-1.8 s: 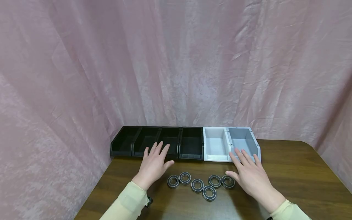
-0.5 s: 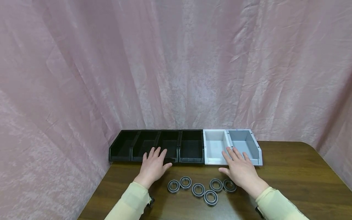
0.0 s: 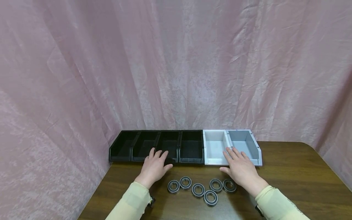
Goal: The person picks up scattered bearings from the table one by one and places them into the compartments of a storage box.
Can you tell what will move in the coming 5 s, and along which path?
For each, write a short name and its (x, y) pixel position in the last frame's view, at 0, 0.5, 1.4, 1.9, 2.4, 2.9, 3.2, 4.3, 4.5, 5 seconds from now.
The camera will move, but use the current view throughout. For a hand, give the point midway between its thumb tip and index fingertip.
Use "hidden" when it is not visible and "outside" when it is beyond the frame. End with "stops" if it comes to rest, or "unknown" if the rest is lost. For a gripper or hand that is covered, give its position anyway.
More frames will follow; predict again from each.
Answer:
row of black, white and grey storage bins: (186, 147) (190, 148) (201, 151) (207, 151) (211, 152) (211, 152) (212, 152) (213, 153) (211, 153) (208, 153)
left hand: (168, 158) (171, 158) (181, 161) (187, 162) (190, 163) (182, 156) (182, 157) (181, 156) stops
right hand: (220, 160) (224, 161) (237, 165) (243, 167) (249, 168) (250, 168) (250, 168) (248, 170) (247, 170) (243, 170)

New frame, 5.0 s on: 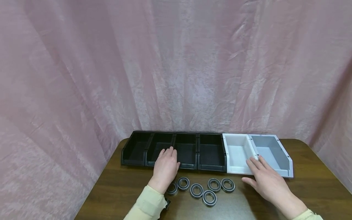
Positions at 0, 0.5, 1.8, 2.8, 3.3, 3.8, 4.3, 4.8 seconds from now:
right hand: (243, 169) (241, 173) (227, 190) (223, 185) stops

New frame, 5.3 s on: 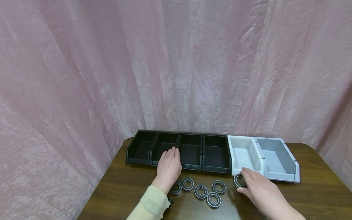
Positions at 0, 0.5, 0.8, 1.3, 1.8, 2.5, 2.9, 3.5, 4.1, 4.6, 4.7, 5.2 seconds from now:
metal ball bearing: (240, 181) (249, 176) (253, 174) (258, 173) (261, 172) (269, 165) (274, 161) (277, 158) (274, 159) (273, 160) stops
right hand: (236, 181) (246, 176) (250, 175) (255, 177) (257, 174) (266, 166) (271, 162) (276, 159) (273, 158) (272, 160) (272, 161) (272, 163)

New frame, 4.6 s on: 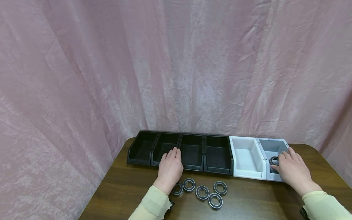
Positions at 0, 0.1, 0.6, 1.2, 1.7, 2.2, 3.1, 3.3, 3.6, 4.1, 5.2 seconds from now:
right hand: (275, 161) (275, 162) (274, 164) (272, 167) (272, 167) (273, 160) (259, 163) (254, 166) (248, 170) (238, 178) (230, 187)

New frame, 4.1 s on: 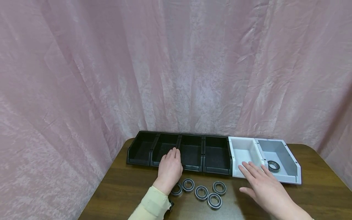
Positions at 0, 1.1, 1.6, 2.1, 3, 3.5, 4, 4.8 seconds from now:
right hand: (237, 178) (229, 187) (228, 190) (224, 195) (217, 194) (216, 194) (222, 196) (221, 191)

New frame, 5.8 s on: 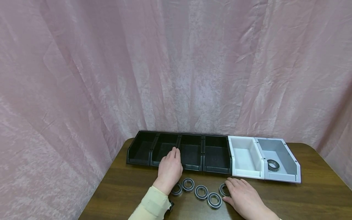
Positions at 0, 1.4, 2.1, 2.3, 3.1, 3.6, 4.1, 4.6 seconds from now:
metal ball bearing: (226, 190) (232, 189) (240, 180) (242, 177) (243, 177) (243, 177) (243, 166) (244, 156)
right hand: (222, 190) (228, 191) (237, 183) (239, 181) (239, 179) (240, 179) (241, 169) (241, 157)

